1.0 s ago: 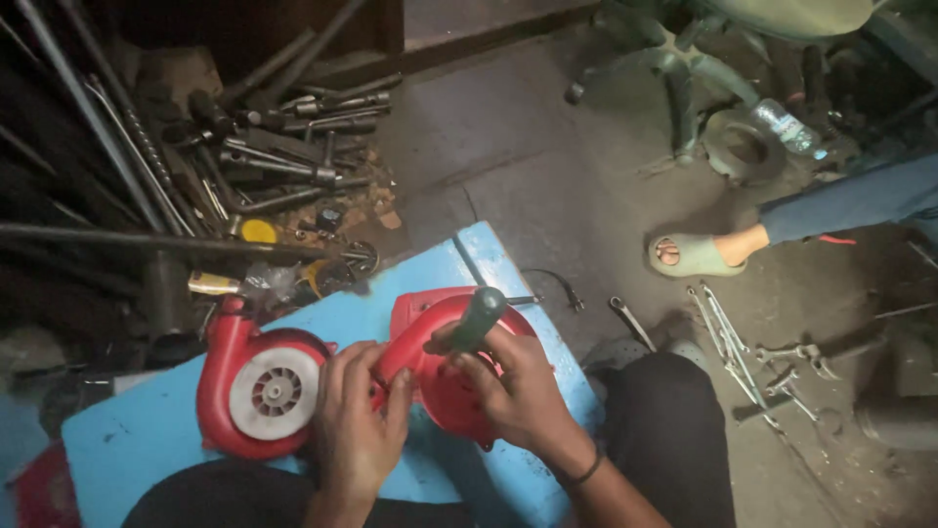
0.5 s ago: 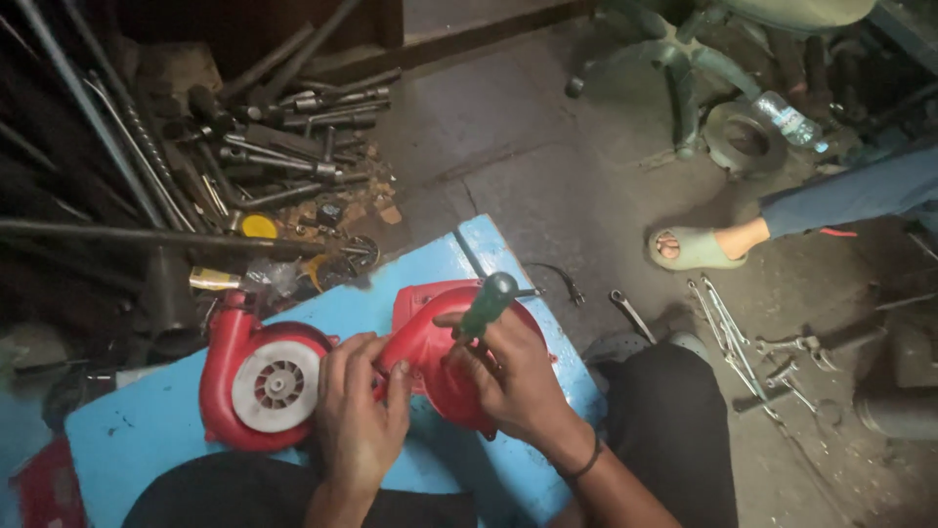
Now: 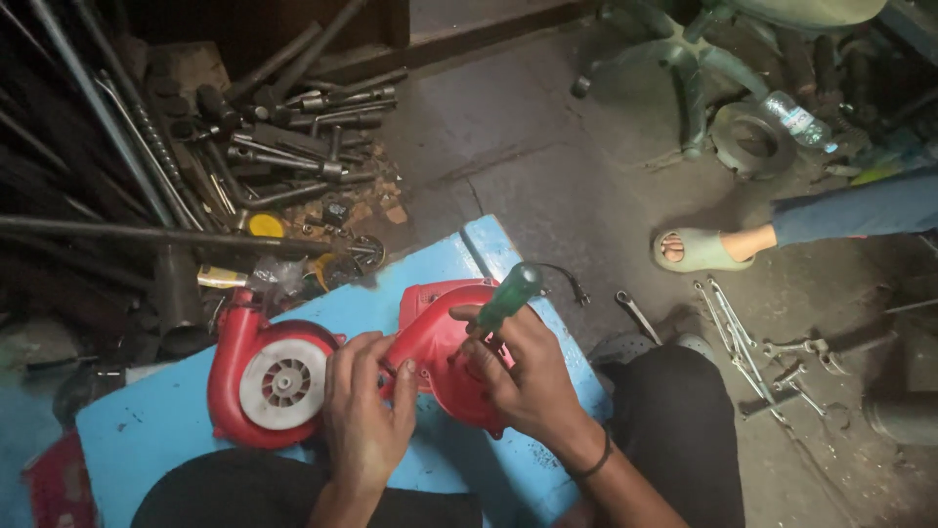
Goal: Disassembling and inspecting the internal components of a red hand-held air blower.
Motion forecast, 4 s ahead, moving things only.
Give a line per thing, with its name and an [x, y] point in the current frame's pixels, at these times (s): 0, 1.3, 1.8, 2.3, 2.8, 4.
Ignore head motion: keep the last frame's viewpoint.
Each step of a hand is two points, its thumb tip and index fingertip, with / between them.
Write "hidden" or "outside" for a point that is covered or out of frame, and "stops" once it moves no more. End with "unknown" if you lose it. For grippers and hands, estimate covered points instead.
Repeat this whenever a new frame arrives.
green-handled screwdriver: [504, 301] [468, 316] [480, 321] [492, 312] [492, 312] [498, 305]
left hand: [406, 365]/[386, 337] [411, 366]/[391, 338] [413, 365]/[392, 337] [415, 364]/[393, 337] [398, 345]/[378, 328] [389, 341]/[404, 348]
right hand: [474, 347]/[458, 313] [458, 355]/[447, 323] [454, 356]/[451, 330] [458, 352]/[455, 320] stops

